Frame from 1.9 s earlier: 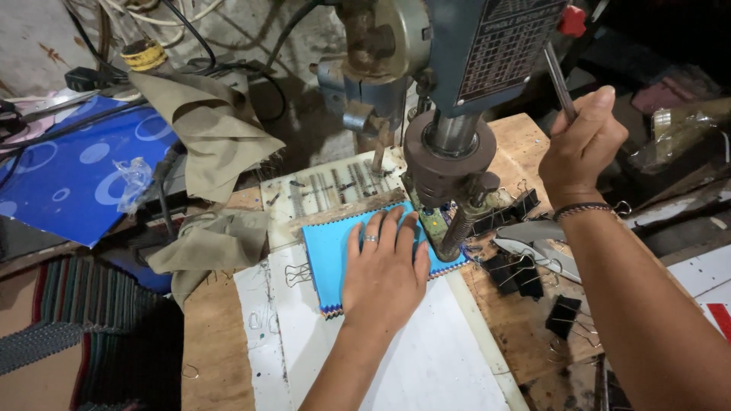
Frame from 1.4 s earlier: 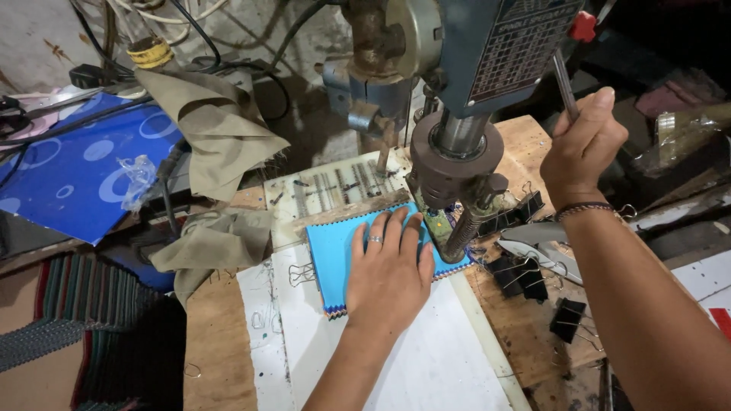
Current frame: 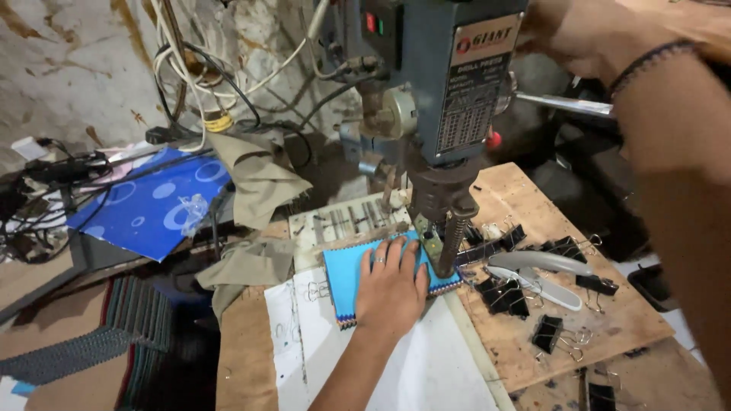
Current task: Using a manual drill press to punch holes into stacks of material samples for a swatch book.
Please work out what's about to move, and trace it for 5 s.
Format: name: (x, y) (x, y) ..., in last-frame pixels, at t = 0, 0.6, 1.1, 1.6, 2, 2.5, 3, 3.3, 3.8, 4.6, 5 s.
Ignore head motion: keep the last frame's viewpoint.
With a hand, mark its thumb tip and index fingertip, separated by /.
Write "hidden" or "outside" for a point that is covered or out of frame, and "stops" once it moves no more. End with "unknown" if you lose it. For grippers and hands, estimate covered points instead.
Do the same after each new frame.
stack of fabric swatches with blue top: (386, 277) (387, 276) (399, 319) outside outside outside outside outside outside outside (387, 311)
wooden-handled screwdriver: (583, 393) (583, 393) (583, 393) outside outside outside outside outside outside outside outside
left hand: (424, 267)/(414, 245) (398, 290)/(407, 284) (412, 328)/(423, 318) outside outside outside outside outside outside outside (352, 373)/(351, 350)

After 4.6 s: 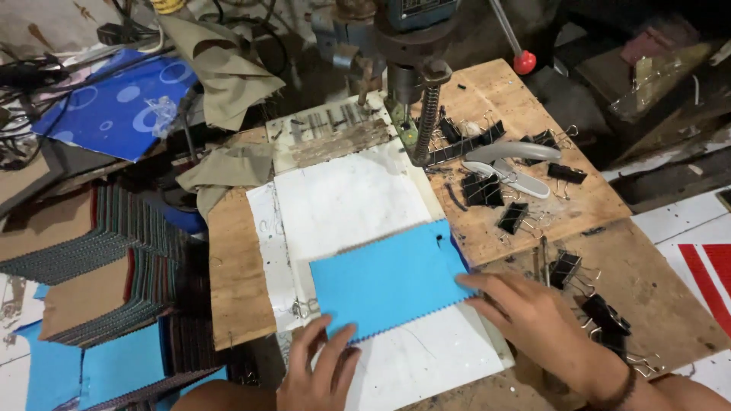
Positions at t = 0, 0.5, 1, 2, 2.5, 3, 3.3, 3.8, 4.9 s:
stack of fabric swatches with blue top: (391, 282) (365, 196) (363, 171) (363, 168) (362, 173) stops
drill press feed handle with red knobs: (509, 32) (509, 32) (509, 32) (509, 32) (509, 32) (532, 18) (547, 9) (515, 18) outside
left hand: (359, 355)/(354, 329) (333, 249)/(331, 228) (329, 217)/(328, 200) (337, 216)/(328, 195) (424, 190)/(389, 140) (425, 188)/(389, 139) (425, 183)/(389, 137) (425, 183)/(389, 138) (622, 5)/outside
right hand: (471, 310)/(463, 283) (430, 213)/(427, 187) (421, 186)/(436, 163) (433, 180)/(435, 165) unknown

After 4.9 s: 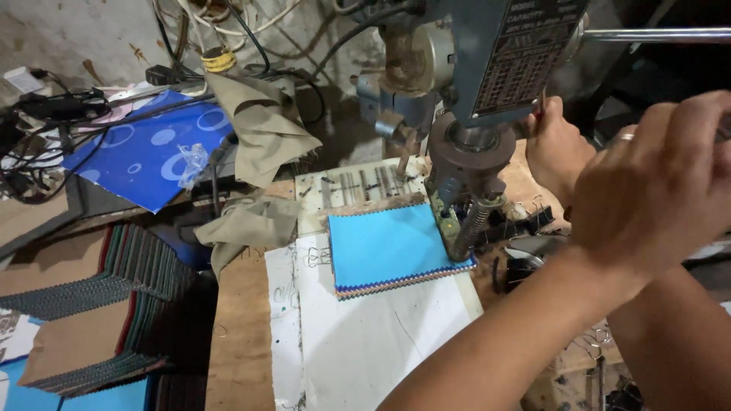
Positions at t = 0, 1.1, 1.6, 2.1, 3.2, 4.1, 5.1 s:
yellow-necked bottle wrapped in khaki cloth: (258, 121) (258, 121) (258, 121) (305, 183) (364, 218) (362, 219) (231, 140)
drill press feed handle with red knobs: (645, 37) hidden hidden (653, 66) (646, 65) (649, 66) (639, 86)
left hand: outside/(727, 101) (634, 178)/(655, 90) (247, 118)/(183, 93) (316, 200)/(315, 150) (348, 209)/(373, 202) (352, 225)/(369, 206) (241, 124)/(200, 102)

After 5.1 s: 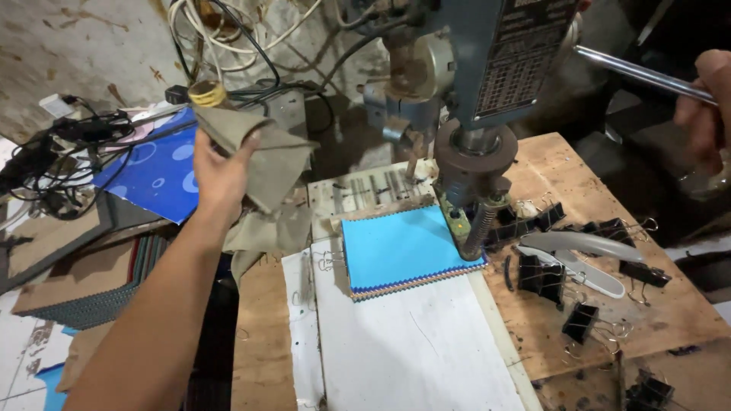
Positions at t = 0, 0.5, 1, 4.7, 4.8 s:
yellow-necked bottle wrapped in khaki cloth: (249, 148) (260, 146) (263, 137) (270, 142) (270, 142)
drill press feed handle with red knobs: (642, 74) (636, 78) (629, 82) (607, 16) (607, 16)
left hand: (258, 132)/(220, 115) (269, 131)/(220, 119) (274, 140)/(224, 122) (444, 243)/(440, 219) (444, 244)/(440, 220)

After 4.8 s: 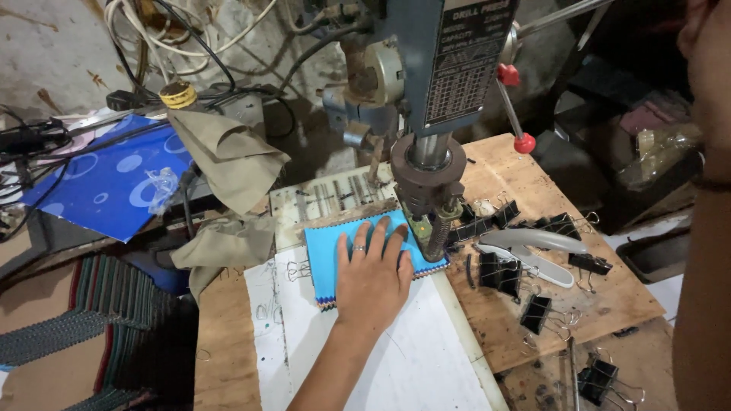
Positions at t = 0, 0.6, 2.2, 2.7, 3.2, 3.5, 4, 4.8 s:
stack of fabric swatches with blue top: (371, 257) (371, 257) (373, 252) (371, 259) (369, 263) (369, 260) (376, 267) outside
wooden-handled screwdriver: (572, 377) (572, 377) (572, 377) (572, 377) (572, 377) (572, 377) (572, 377) outside
drill press feed handle with red knobs: (551, 25) (555, 27) hidden (548, 55) (522, 123) stops
left hand: (407, 251)/(403, 227) (408, 251)/(403, 226) (409, 249)/(404, 221) (407, 254)/(401, 225) (305, 261)/(289, 289) (322, 262)/(305, 282) (331, 276)/(312, 278) outside

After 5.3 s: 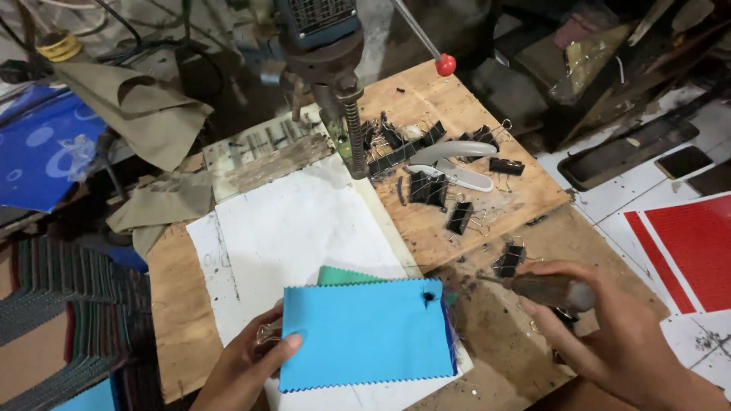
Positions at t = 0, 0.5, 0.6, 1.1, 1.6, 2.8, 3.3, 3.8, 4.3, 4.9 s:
stack of fabric swatches with blue top: (365, 333) (366, 332) (366, 332) (370, 338) (367, 344) (366, 343) (361, 345) (385, 343) (350, 265) (360, 337)
wooden-handled screwdriver: (543, 290) (541, 290) (539, 292) (488, 326) (434, 343) (496, 275) stops
left hand: (295, 323)/(286, 302) (307, 277)/(295, 255) (358, 279)/(354, 256) (429, 328)/(394, 291) (428, 333)/(423, 287) (418, 336)/(422, 290) (382, 337)/(402, 270) (341, 359)/(348, 285) (276, 316)/(267, 287) (290, 363)/(279, 378)
right hand: (533, 315)/(536, 266) (531, 312)/(538, 266) (524, 312)/(533, 267) (473, 349)/(468, 291) (435, 407)/(429, 381) (450, 305)/(427, 305) (421, 318)/(441, 279) (445, 355)/(449, 293) (439, 301)/(423, 258) (438, 342)/(416, 319)

